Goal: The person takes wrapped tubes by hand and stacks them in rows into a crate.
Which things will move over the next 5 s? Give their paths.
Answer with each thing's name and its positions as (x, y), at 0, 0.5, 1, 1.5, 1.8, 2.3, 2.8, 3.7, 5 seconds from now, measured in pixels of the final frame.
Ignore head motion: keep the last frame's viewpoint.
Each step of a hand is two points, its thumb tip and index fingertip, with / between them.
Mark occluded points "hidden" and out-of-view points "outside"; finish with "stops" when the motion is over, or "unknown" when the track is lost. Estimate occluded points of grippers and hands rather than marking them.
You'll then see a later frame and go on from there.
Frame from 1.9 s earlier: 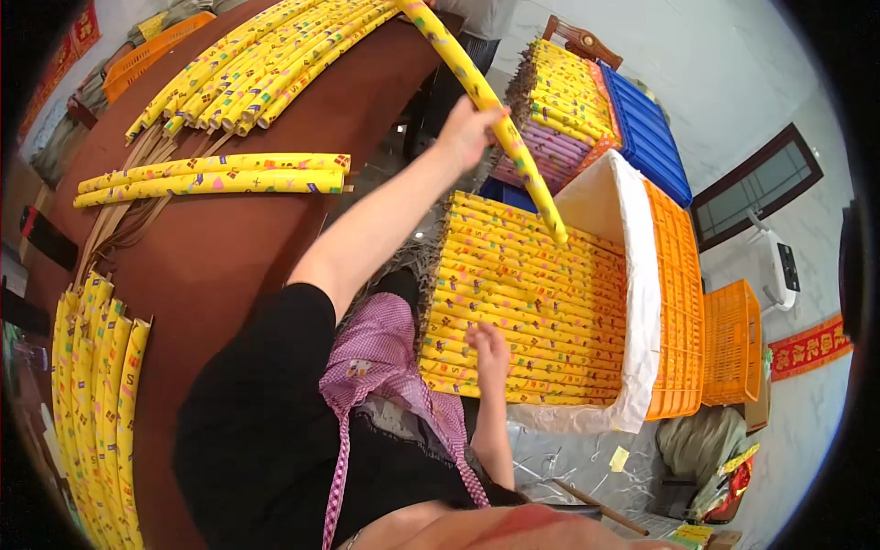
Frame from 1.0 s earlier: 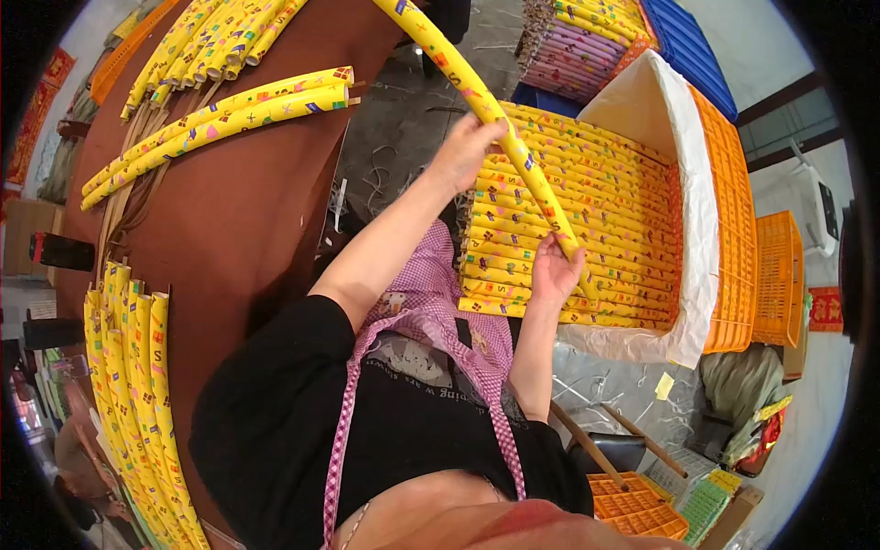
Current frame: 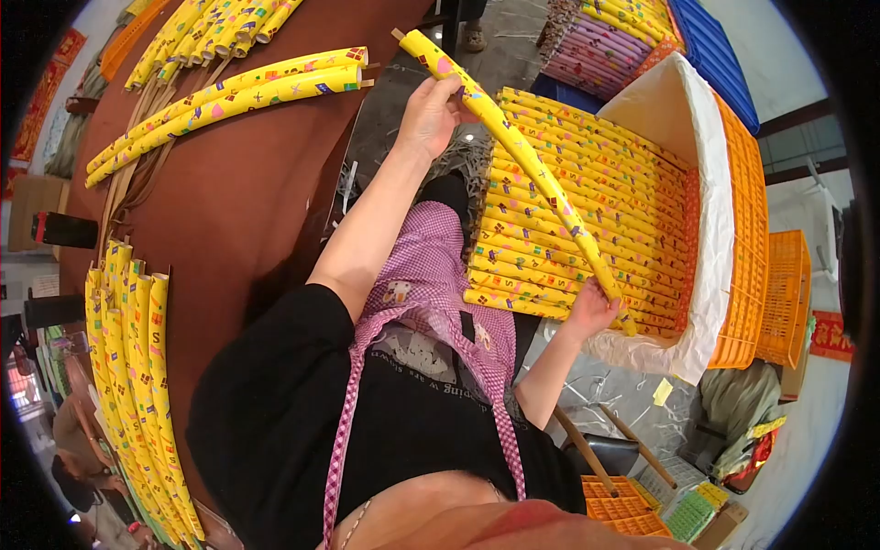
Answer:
yellow patterned wrapped tube: (523, 151) (516, 162) (533, 194) (536, 211) (537, 216) (543, 228) (561, 227) (588, 188) hidden
left hand: (455, 78)/(464, 77) (433, 88)/(438, 81) (387, 94)/(405, 99) (389, 122)/(403, 123) (374, 129)/(387, 131) (383, 137)/(391, 141) (409, 165)/(419, 162) (505, 164)/(507, 158) (482, 149)/(481, 136)
right hand: (619, 297)/(620, 277) (623, 293)/(624, 275) (634, 282)/(634, 271) (573, 238)/(565, 229) (577, 236)/(571, 229) (632, 273)/(629, 261) (638, 255)/(628, 241) (600, 190)/(599, 190) (515, 246)/(513, 240)

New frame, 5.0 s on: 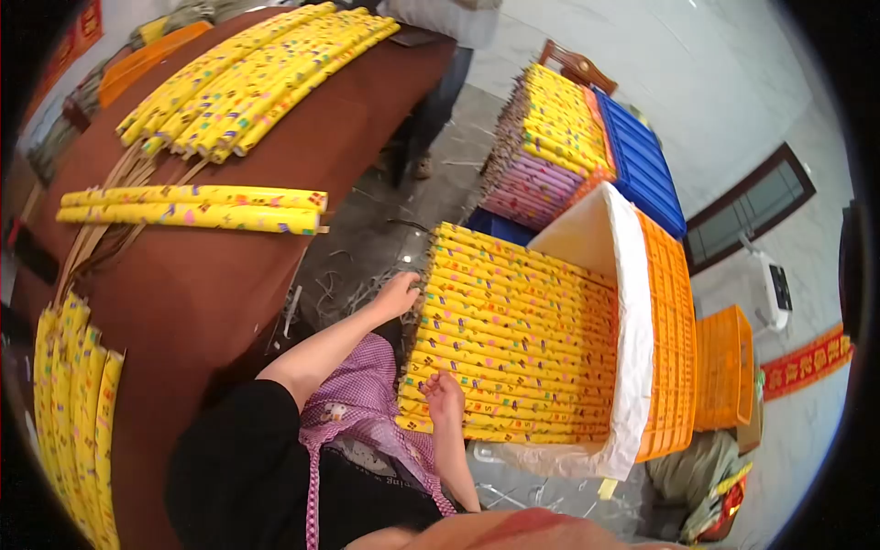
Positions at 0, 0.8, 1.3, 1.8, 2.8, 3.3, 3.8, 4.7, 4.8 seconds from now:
yellow patterned wrapped tube: hidden (493, 62) (516, 56) (505, 159) (455, 263) (457, 273) (445, 273) (478, 322) (480, 331)
left hand: (417, 290)/(416, 278) (458, 70)/(455, 92) (503, 34)/(495, 41) (518, 184)/(522, 175) (438, 245)/(440, 230) (448, 264)/(451, 251) (424, 246)/(429, 237) (380, 233)/(396, 237) (375, 238)/(390, 243)
right hand: (443, 378)/(441, 373) (473, 410)/(473, 406) (484, 421)/(483, 417) (485, 376)/(487, 362) (554, 379)/(552, 359) (548, 373)/(538, 354) (540, 376)/(540, 363) (551, 383)/(555, 380) (550, 385)/(553, 381)

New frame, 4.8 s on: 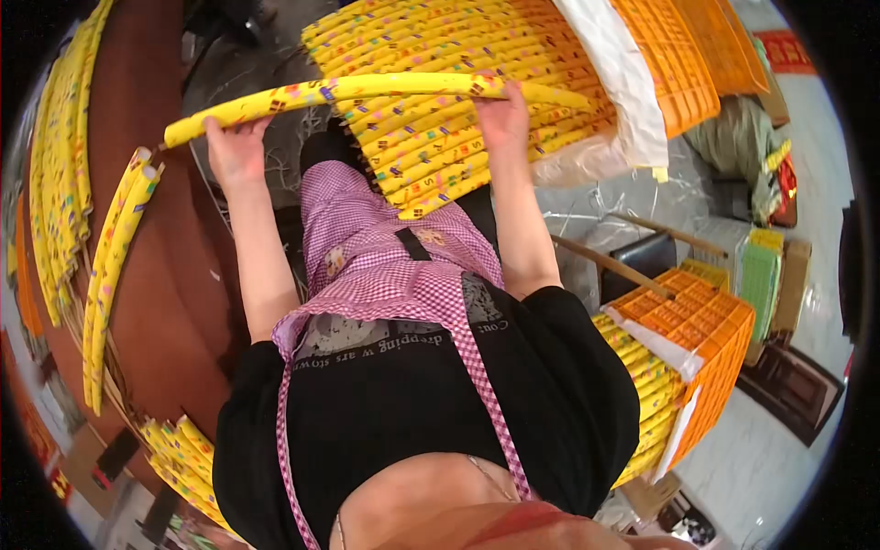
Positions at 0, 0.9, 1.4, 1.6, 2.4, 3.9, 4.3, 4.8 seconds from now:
yellow patterned wrapped tube: (374, 85) (393, 105) (412, 112) (412, 103) (399, 51) (435, 44) hidden hidden
left hand: (207, 119)/(227, 105) (204, 167)/(226, 149) (237, 169)/(245, 173) (243, 183)/(248, 179) (266, 148)/(273, 146) (342, 102)/(337, 98) unknown
right hand: (507, 85)/(509, 79) (565, 88)/(553, 79) (593, 75)/(590, 67) (576, 55)/(570, 49) (428, 30)/(422, 31) (435, 158)/(427, 153) (422, 161)/(415, 155) (448, 173)/(441, 166)

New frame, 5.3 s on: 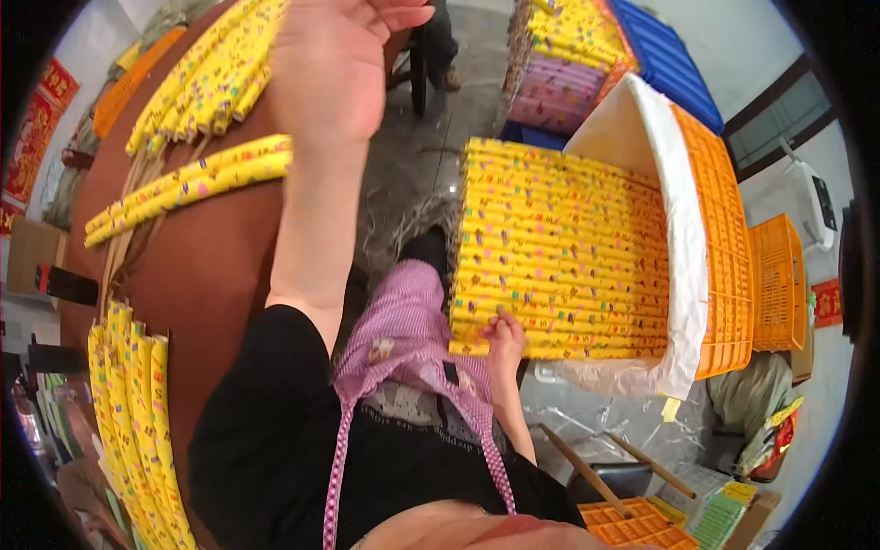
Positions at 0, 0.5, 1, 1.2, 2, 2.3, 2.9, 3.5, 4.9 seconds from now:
yellow patterned wrapped tube: hidden outside (456, 71) (469, 110) (492, 142) (503, 167) (492, 181) (500, 192) (512, 162)
left hand: outside outside (502, 157)/(506, 141) (503, 228)/(507, 211) (497, 213)/(508, 218) (494, 207)/(507, 202) (498, 233)/(496, 217) (496, 237)/(495, 219) (483, 247)/(479, 214)
right hand: (502, 322)/(501, 315) (513, 334)/(511, 328) (589, 305)/(592, 294) (560, 292)/(569, 269) (506, 324)/(516, 305) (507, 338)/(495, 326) (488, 326)/(488, 307) (492, 327)/(485, 316) (466, 285)/(468, 263)

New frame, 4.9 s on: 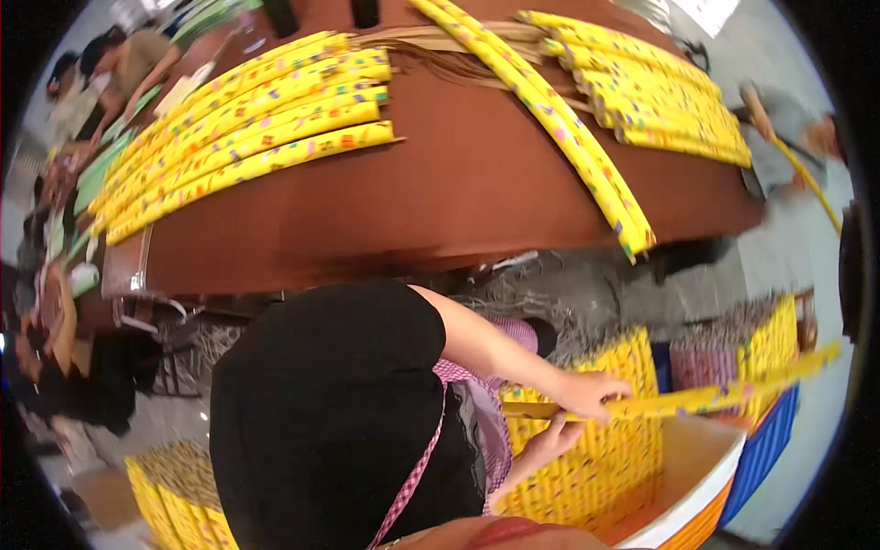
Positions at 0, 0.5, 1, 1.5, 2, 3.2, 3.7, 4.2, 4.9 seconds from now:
yellow patterned wrapped tube: (674, 404) (693, 413) (695, 490) (700, 507) (639, 449) (570, 435) (554, 420) (556, 429) (603, 445)
left hand: (609, 417)/(628, 399) (643, 401)/(647, 399) (674, 459)/(677, 441) (689, 503)/(692, 484) (593, 387)/(600, 368) (487, 348)/(503, 343) (481, 343)/(496, 333) (490, 345)/(502, 341) (560, 359)/(567, 356)
right hand: (564, 411)/(577, 402) (592, 402)/(600, 396) (709, 409)/(706, 410) (591, 447)/(629, 435) (597, 429)/(609, 417) (552, 421)/(558, 415) (553, 420)/(554, 410) (554, 430)/(555, 418) (595, 434)/(596, 429)

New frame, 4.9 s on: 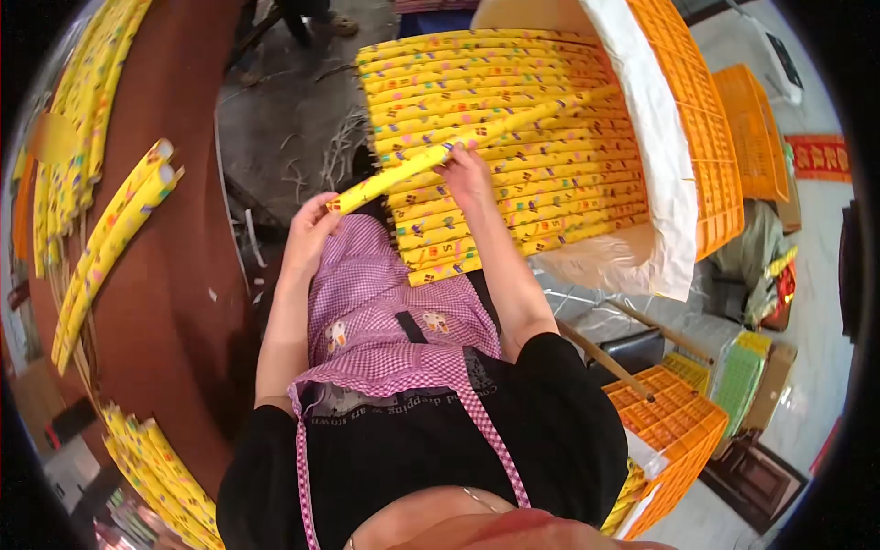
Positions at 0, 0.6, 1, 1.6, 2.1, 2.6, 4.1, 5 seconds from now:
yellow patterned wrapped tube: (474, 137) (484, 82) (478, 73) (471, 81) hidden hidden hidden hidden
yellow patterned wrapped tube: hidden hidden hidden hidden hidden outside (282, 15) (303, 46)
left hand: (336, 213)/(337, 197) (375, 104)/(377, 96) (373, 93)/(376, 86) (374, 104)/(375, 96) (372, 110)/(371, 100) outside (410, 88)/(403, 67) (271, 61)/(291, 48)
right hand: (459, 144)/(453, 141) (483, 81)/(474, 82) (476, 76)/(469, 78) (480, 86)/(473, 96) (476, 193)/(468, 200) (448, 233)/(438, 227) (456, 175)/(440, 164) (542, 192)/(515, 181)

